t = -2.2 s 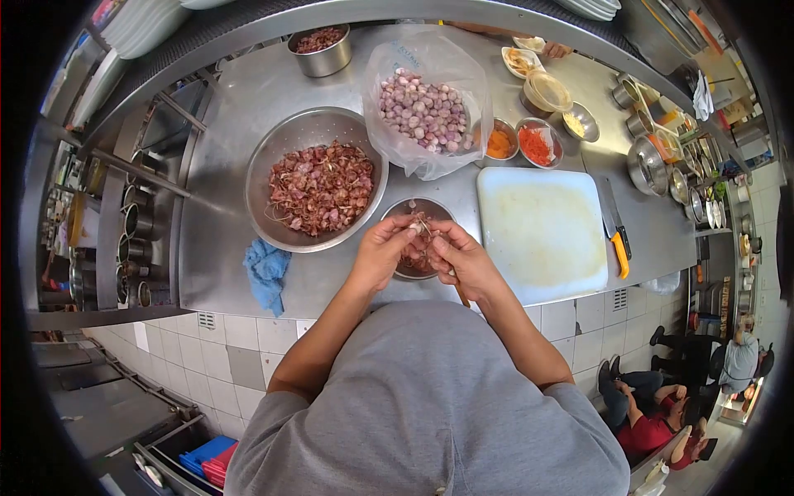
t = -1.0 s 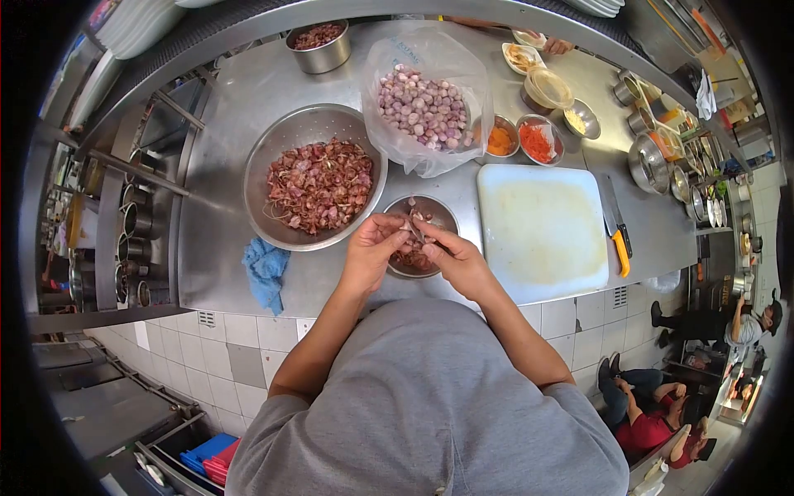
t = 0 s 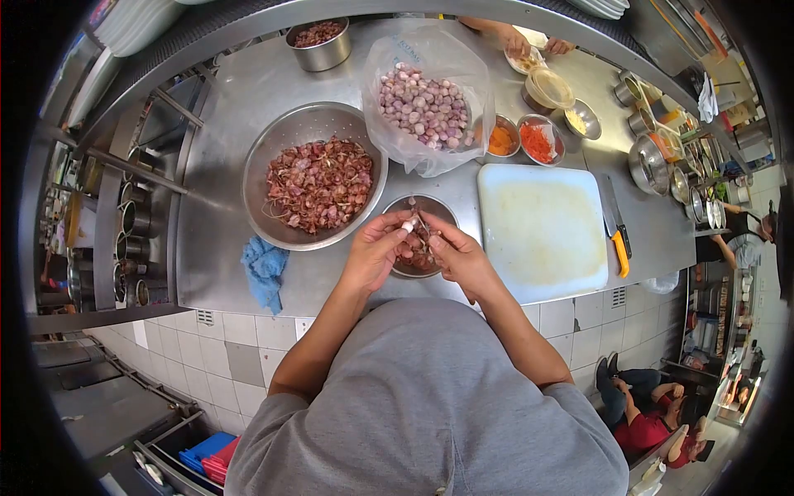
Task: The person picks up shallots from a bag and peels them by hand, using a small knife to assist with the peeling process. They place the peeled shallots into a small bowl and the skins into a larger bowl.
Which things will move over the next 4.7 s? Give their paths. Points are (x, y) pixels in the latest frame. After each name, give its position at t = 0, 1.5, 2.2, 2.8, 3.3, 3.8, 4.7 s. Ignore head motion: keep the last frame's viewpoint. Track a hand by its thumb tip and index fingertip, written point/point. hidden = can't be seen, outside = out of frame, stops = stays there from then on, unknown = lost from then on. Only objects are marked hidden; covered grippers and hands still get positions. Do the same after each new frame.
right hand: (431, 240)/(422, 219) (428, 253)/(419, 227) (430, 249)/(420, 227) (433, 245)/(423, 223) (423, 254)/(416, 224) stops

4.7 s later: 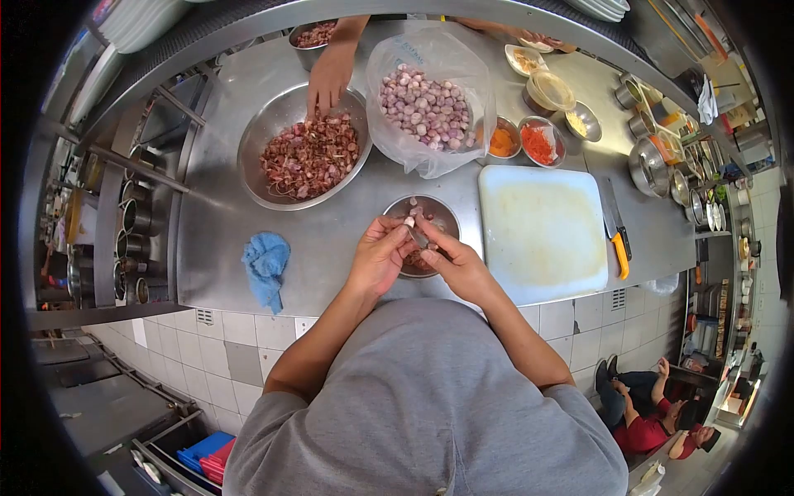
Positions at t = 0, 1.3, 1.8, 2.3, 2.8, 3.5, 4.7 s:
small paring knife with wooden handle: (424, 243) (435, 246) (444, 246) (428, 245) (435, 244) (426, 243) (419, 234)
small shallot: (409, 222) (416, 231) (413, 227) (413, 230) (411, 226) (410, 229) (391, 252)
left hand: (401, 227)/(400, 225) (411, 237)/(411, 225) (408, 232)/(408, 224) (408, 235)/(404, 229) (406, 231)/(408, 217) (404, 237)/(404, 226) (387, 266)/(389, 253)
right hand: (425, 256)/(419, 220) (429, 250)/(420, 227) (438, 242)/(433, 216) (426, 255)/(419, 228) (430, 248)/(422, 224) (426, 254)/(419, 226) (413, 235)/(409, 218)

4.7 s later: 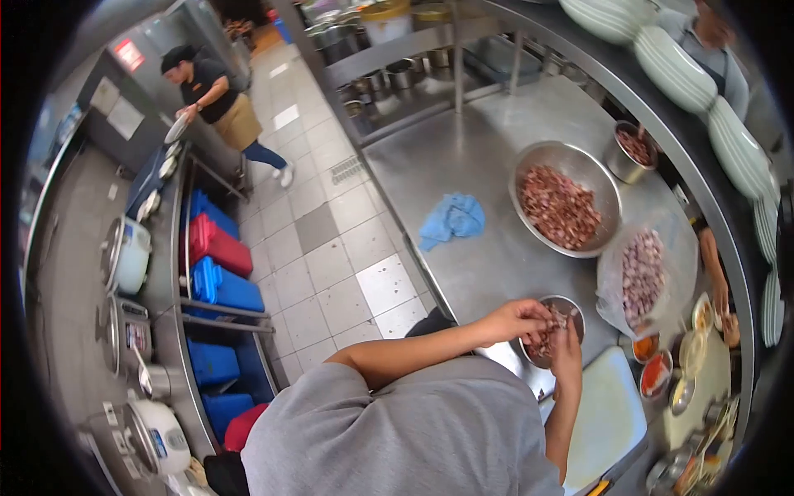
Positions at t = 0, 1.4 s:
small paring knife with wooden handle: (562, 332) (553, 376)
left hand: (543, 325)/(550, 321) (630, 254)/(642, 241)
right hand: (562, 329)/(568, 318) (563, 357)/(568, 347)

